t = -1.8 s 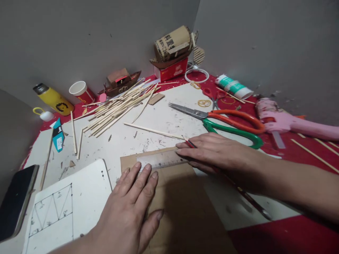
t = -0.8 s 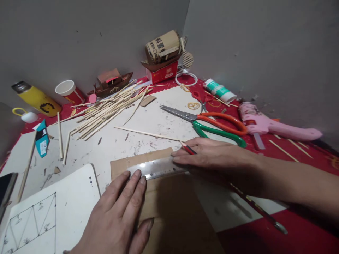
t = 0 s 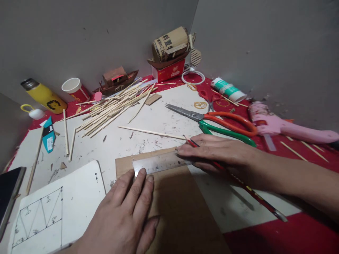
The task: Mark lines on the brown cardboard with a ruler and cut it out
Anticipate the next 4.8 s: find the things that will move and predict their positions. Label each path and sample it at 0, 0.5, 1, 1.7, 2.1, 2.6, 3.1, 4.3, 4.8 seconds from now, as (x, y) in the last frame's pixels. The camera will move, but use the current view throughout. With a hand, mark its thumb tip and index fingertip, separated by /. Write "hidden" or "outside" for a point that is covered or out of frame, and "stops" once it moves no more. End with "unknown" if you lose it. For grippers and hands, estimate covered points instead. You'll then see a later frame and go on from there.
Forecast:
red pencil: (233, 177) (226, 176) (228, 174) (228, 177) (228, 177) (227, 175) (228, 177) (252, 148) (158, 132)
left hand: (153, 213)/(154, 179) (155, 211)/(150, 174) (150, 212)/(150, 175) (151, 213)/(150, 174) (153, 210)/(151, 172) stops
right hand: (197, 159)/(178, 154) (197, 160)/(176, 153) (195, 160)/(180, 154) (194, 161)/(179, 155) (193, 161)/(178, 154) (194, 161)/(180, 155) (194, 160)/(179, 154) (188, 141)/(162, 144) (133, 151)/(141, 153)

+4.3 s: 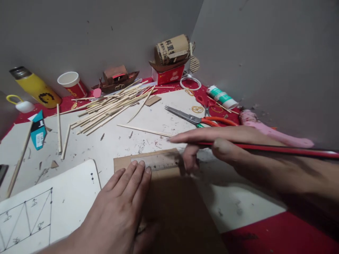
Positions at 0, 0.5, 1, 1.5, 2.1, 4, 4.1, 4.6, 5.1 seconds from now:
brown cardboard sheet: (169, 208) (169, 208) (169, 208) (169, 208) (169, 208) (169, 208) (163, 213) (163, 198) (165, 192)
clear plastic ruler: (159, 162) (157, 166) (158, 166) (158, 166) (158, 164) (185, 145) (186, 112) (193, 94) (221, 76)
red pencil: (260, 148) (161, 132) (152, 128) (155, 123) (174, 124) (281, 167) (292, 157) (282, 160) (296, 155)
left hand: (150, 214)/(151, 172) (150, 214)/(152, 172) (150, 213)/(151, 173) (151, 213)/(151, 173) (155, 212)/(151, 172) (123, 161)/(115, 146) (127, 163)/(119, 147) (113, 160)/(110, 143) (152, 208)/(149, 186)
right hand: (196, 141)/(166, 144) (134, 150)/(142, 153) (133, 149)/(138, 155) (142, 148)/(150, 152) (156, 144)/(168, 148) (212, 143)/(204, 131) (212, 138)/(202, 128) (204, 138)/(190, 134) (204, 136)/(199, 128)

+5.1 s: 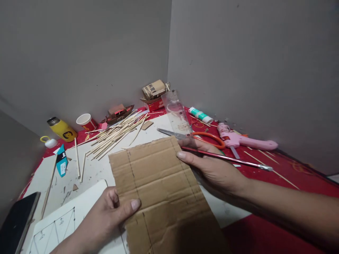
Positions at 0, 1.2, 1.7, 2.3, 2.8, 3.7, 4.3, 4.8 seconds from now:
brown cardboard sheet: (162, 198) (138, 177) (144, 194) (154, 197) (160, 192) (160, 206) (158, 203) (156, 200)
clear plastic ruler: (177, 116) (161, 150) (159, 141) (150, 180) (159, 184) (152, 209) (152, 203) (153, 205)
red pencil: (225, 158) (217, 174) (222, 172) (187, 217) (187, 180) (190, 204) (190, 201) (188, 199)
left hand: (146, 200)/(147, 191) (119, 167)/(121, 170) (127, 180)/(128, 172) (153, 211)/(151, 176) (168, 209)/(165, 173) (173, 241)/(153, 182) (176, 240)/(150, 178) (175, 236)/(149, 177)
right hand: (176, 152)/(176, 146) (182, 159)/(171, 150) (174, 163)/(171, 151) (163, 200)/(149, 177) (170, 167)/(162, 153) (173, 188)/(160, 173) stops

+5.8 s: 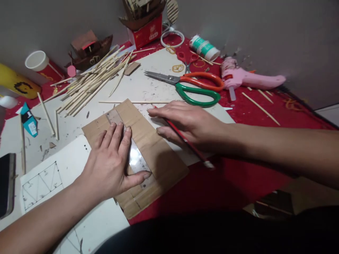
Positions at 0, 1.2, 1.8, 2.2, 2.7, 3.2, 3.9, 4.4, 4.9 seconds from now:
clear plastic ruler: (131, 148) (131, 150) (131, 150) (132, 150) (131, 150) (128, 152) (133, 153) (135, 178) (121, 200)
red pencil: (181, 136) (234, 219) (229, 227) (232, 220) (242, 219) (265, 232) (211, 181) (253, 199) (260, 220)
left hand: (147, 173)/(129, 129) (148, 168)/(126, 131) (147, 168)/(125, 130) (149, 169)/(126, 131) (148, 169)/(126, 130) (142, 167)/(122, 137) (118, 164)/(118, 164) (114, 190)/(126, 172) (103, 190)/(86, 212)
right hand: (158, 130)/(144, 116) (168, 188)/(166, 195) (166, 190)/(163, 194) (166, 187)/(164, 192) (173, 181)/(170, 189) (196, 170)/(181, 163) (179, 159)/(174, 139) (206, 156)/(203, 133) (199, 175)/(194, 147)

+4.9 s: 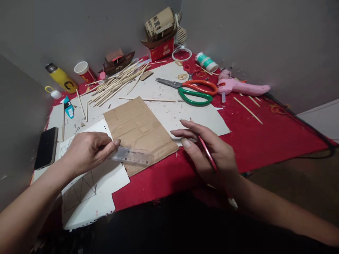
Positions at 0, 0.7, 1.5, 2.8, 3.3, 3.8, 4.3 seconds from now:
brown cardboard sheet: (139, 133) (139, 133) (139, 133) (139, 133) (139, 133) (137, 121) (141, 117)
clear plastic ruler: (128, 155) (161, 153) (160, 152) (155, 157) (151, 155) (153, 145) (155, 146)
red pencil: (213, 164) (225, 165) (224, 159) (210, 158) (208, 156) (205, 144) (211, 152)
left hand: (118, 144)/(106, 158) (147, 163)/(156, 155) (132, 183)/(144, 170) (132, 181)/(145, 170) (132, 176)/(141, 165) (130, 163)/(138, 154) (129, 168)/(139, 156)
right hand: (181, 142)/(179, 122) (174, 148)/(171, 131) (182, 143)/(181, 132) (188, 148)/(174, 137) (185, 148)/(173, 137) (178, 137)/(169, 132) (187, 148)/(174, 136)

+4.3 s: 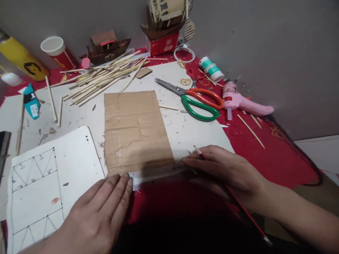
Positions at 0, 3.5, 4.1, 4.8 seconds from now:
clear plastic ruler: (155, 174) (150, 166) stops
red pencil: (233, 196) (215, 177) (217, 177) (215, 174)
left hand: (118, 207)/(133, 187) (113, 195)/(124, 175) (122, 189)/(125, 174) (132, 200)/(129, 174)
right hand: (194, 177)/(182, 165) (186, 160)/(176, 165) (191, 155)/(176, 161) (189, 156)/(176, 160)

